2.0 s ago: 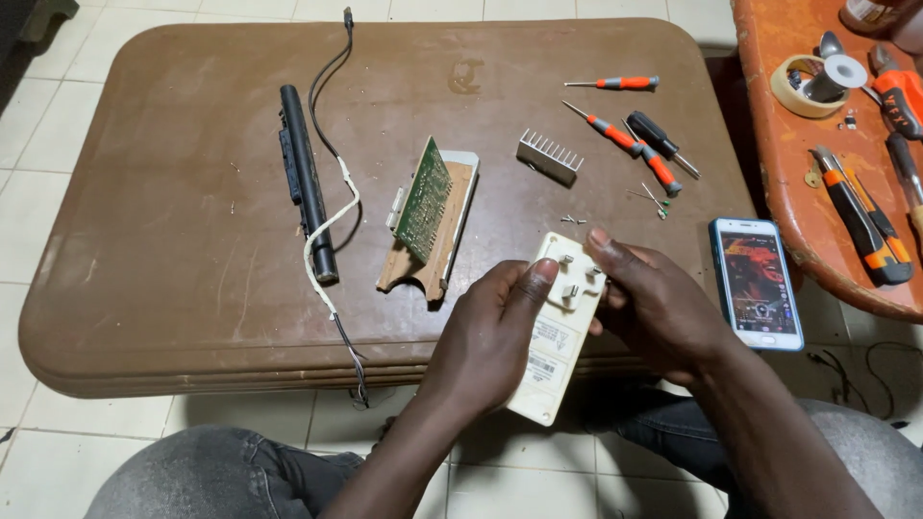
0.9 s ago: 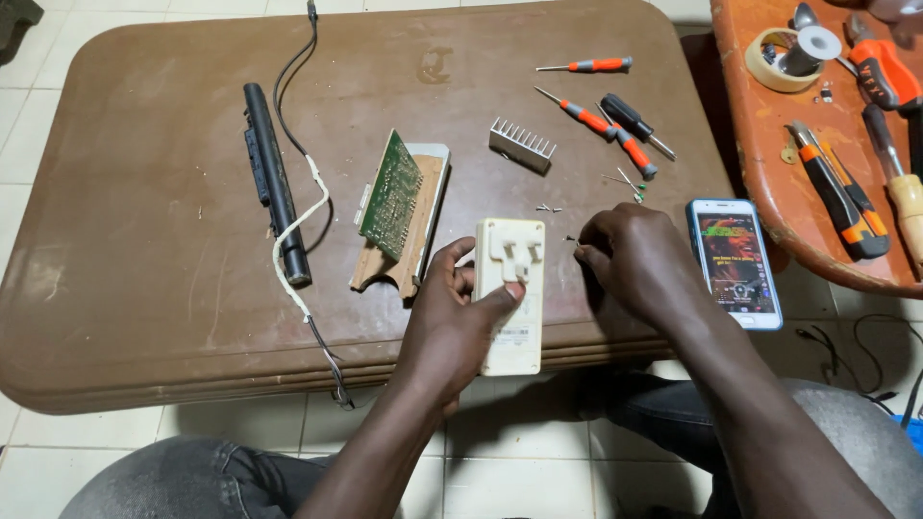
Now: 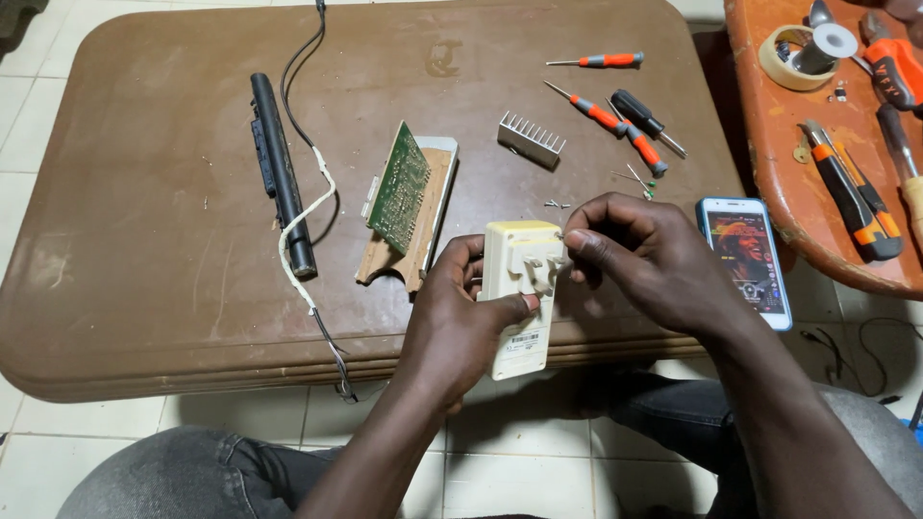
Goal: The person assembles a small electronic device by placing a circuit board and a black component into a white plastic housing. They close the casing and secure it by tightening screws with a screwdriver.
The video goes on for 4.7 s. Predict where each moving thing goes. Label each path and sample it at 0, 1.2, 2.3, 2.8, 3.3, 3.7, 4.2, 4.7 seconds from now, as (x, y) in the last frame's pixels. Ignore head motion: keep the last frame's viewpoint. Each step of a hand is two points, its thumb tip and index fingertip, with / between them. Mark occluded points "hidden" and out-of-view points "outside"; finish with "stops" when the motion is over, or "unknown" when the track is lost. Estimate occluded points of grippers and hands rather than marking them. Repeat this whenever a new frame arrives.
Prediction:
white plastic plug-in device: (521, 300) (530, 316) (514, 304) (522, 281) (531, 271) (541, 278) stops
black-handled screwdriver: (645, 121) (645, 121) (645, 121) (645, 121) (645, 121) (638, 110) (675, 121) (613, 209)
left hand: (531, 306)/(508, 245) (539, 321)/(532, 249) (560, 336)/(488, 212) (531, 308)/(504, 204) (509, 307)/(513, 219) (522, 309)/(522, 238) (504, 293)/(523, 241) (509, 309)/(523, 248)
right hand: (571, 234)/(569, 250) (584, 252)/(572, 246) (567, 253)/(560, 253) (568, 246)/(565, 253) (658, 141)/(662, 151) (659, 127)/(654, 120) (670, 153)/(682, 79) (604, 235)/(615, 167)

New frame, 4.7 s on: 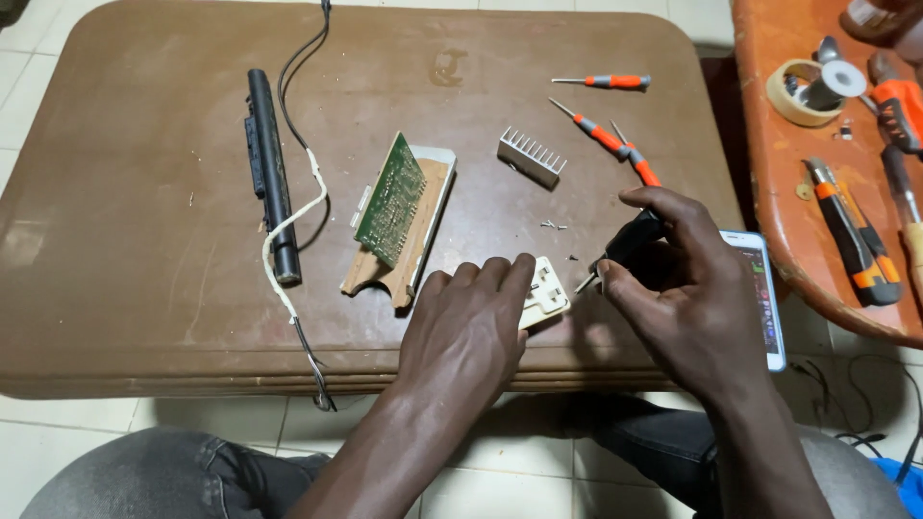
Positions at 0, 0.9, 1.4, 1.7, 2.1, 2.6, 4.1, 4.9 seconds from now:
black-handled screwdriver: (623, 247) (613, 249) (615, 249) (608, 254) (624, 270) (622, 265) (613, 271) (607, 270)
right hand: (608, 265)/(624, 200) (596, 271)/(611, 207) (600, 269)/(616, 206) (589, 277)/(603, 204) (585, 279)/(624, 249) (591, 274)/(605, 211) (592, 259)/(592, 241) (618, 259)/(604, 230)

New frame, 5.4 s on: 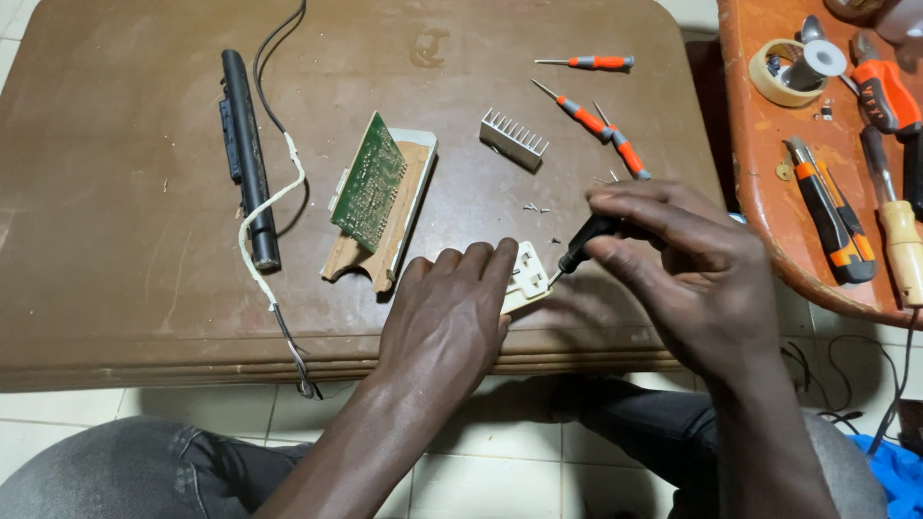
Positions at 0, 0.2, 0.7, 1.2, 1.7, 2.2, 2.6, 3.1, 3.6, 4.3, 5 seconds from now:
white plastic plug-in device: (519, 284) (520, 284) (520, 284) (518, 283) (519, 284) (522, 285) (524, 286) (537, 286) (532, 282) (496, 283) (513, 279)
black-handled screwdriver: (584, 242) (583, 245) (586, 239) (588, 239) (589, 283) (580, 282) (595, 261) (582, 223) (591, 208) (593, 234) (629, 225)
left hand: (499, 316)/(508, 245) (501, 319)/(507, 244) (498, 318)/(509, 244) (500, 317)/(508, 243) (503, 318)/(509, 247) (500, 317)/(512, 244) (502, 317)/(513, 244) (509, 322)/(522, 247) (516, 331)/(516, 223) (459, 269)/(471, 244) (534, 304)/(478, 242)
right hand: (591, 245)/(591, 203) (599, 235)/(599, 202) (591, 247)/(594, 197) (588, 244)/(590, 192) (549, 290)/(551, 290) (547, 294)/(557, 293) (565, 271)/(573, 264) (563, 222)/(565, 200) (567, 211)/(570, 203) (563, 245)/(553, 236) (603, 231)/(595, 218)

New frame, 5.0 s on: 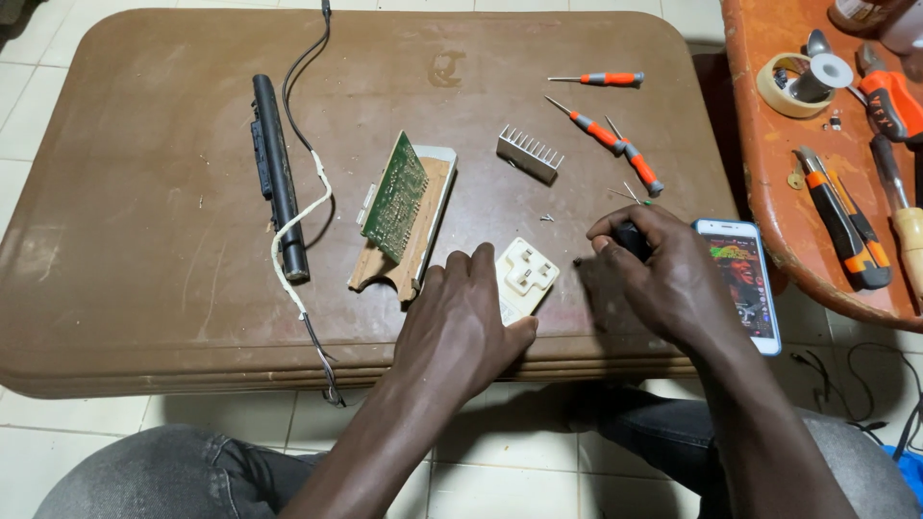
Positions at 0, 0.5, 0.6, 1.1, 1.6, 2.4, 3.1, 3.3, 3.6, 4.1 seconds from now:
black-handled screwdriver: (629, 238) (592, 256) (588, 258) (584, 271) (594, 296) (581, 293) (604, 275) (600, 273) (601, 273) (638, 252)
small silver screw: (553, 261) (552, 261) (551, 265) (553, 276) (559, 313) (559, 313) (559, 313) (559, 313) (557, 315) (574, 301)
left hand: (536, 316)/(482, 256) (521, 318)/(476, 256) (517, 322)/(478, 260) (513, 317)/(484, 262) (508, 318)/(481, 258) (505, 315)/(481, 259) (499, 320)/(481, 275) (498, 319)/(481, 273) (496, 318)/(480, 274) (491, 334)/(484, 273)
right hand: (603, 244)/(595, 231) (560, 264)/(554, 253) (562, 267)/(555, 261) (560, 284)/(552, 274) (574, 324)/(575, 312) (560, 309)/(561, 301) (593, 256)/(590, 277) (592, 254)/(590, 272) (595, 254)/(594, 272) (650, 212)/(650, 243)

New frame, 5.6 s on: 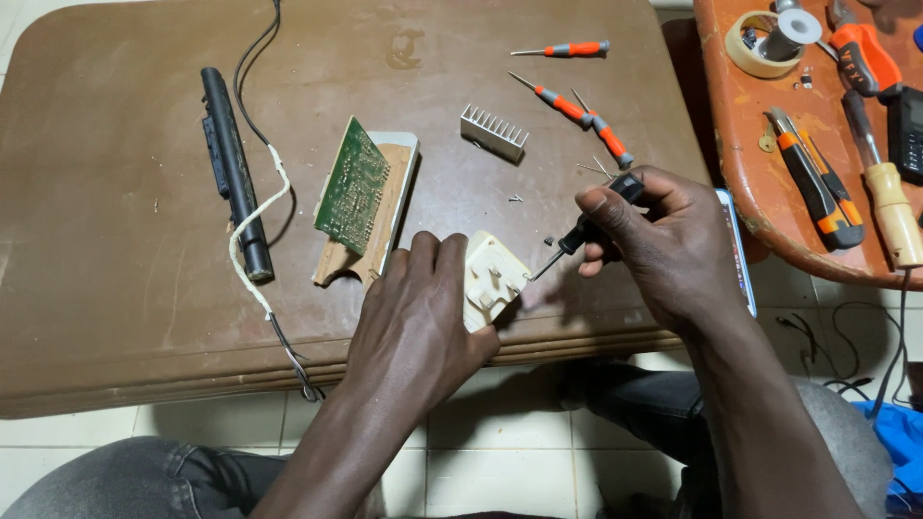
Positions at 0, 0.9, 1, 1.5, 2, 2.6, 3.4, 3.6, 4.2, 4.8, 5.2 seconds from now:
black-handled screwdriver: (584, 228) (578, 227) (576, 228) (575, 230) (579, 228) (581, 229) (582, 227) (579, 226) (570, 234) (551, 237) (550, 228)
left hand: (479, 336)/(461, 252) (479, 329)/(468, 260) (478, 328)/(468, 262) (476, 321)/(511, 236) (479, 323)/(512, 253) (480, 322)/(511, 257) (477, 320)/(509, 257) (478, 320)/(509, 257) (482, 316)/(511, 259) (479, 318)/(511, 228) (484, 317)/(492, 237)
right hand: (582, 194)/(590, 216) (563, 203)/(577, 219) (559, 203)/(578, 225) (563, 195)/(587, 225) (572, 189)/(593, 227) (576, 187)/(592, 220) (576, 184)/(594, 219) (567, 190)/(601, 227) (540, 236)/(559, 230) (537, 241)/(526, 174) (533, 229)/(527, 172)

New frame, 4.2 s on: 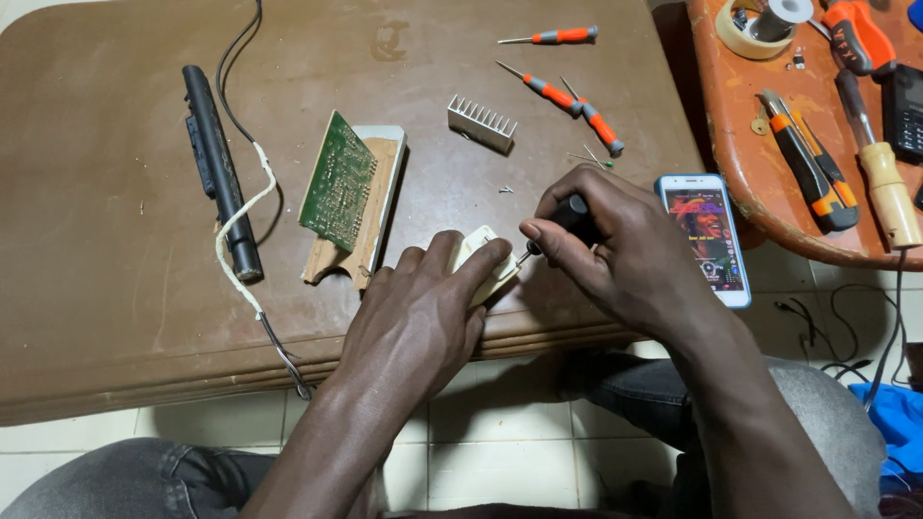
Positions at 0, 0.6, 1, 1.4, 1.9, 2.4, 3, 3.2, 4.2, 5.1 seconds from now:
black-handled screwdriver: (560, 225) (540, 228) (538, 219) (533, 226) (526, 226) (550, 215) (561, 231) (569, 221) (574, 168) (572, 209)
small silver screw: hidden hidden hidden hidden hidden hidden hidden hidden (505, 183) (509, 235)
left hand: (474, 310)/(502, 251) (472, 313)/(501, 220) (477, 311)/(482, 230) (477, 313)/(483, 232) (477, 313)/(482, 231) (480, 317)/(496, 238) (480, 316)/(487, 232) (480, 315)/(484, 232) (484, 320)/(486, 235) (472, 327)/(482, 251)
right hand: (529, 228)/(549, 221) (525, 233)/(512, 164) (521, 220)/(514, 162) (519, 227)/(492, 173) (510, 231)/(486, 162) (517, 220)/(541, 215) (521, 236)/(573, 245) (529, 215)/(573, 229) (563, 168)/(573, 170) (556, 211)/(570, 203)

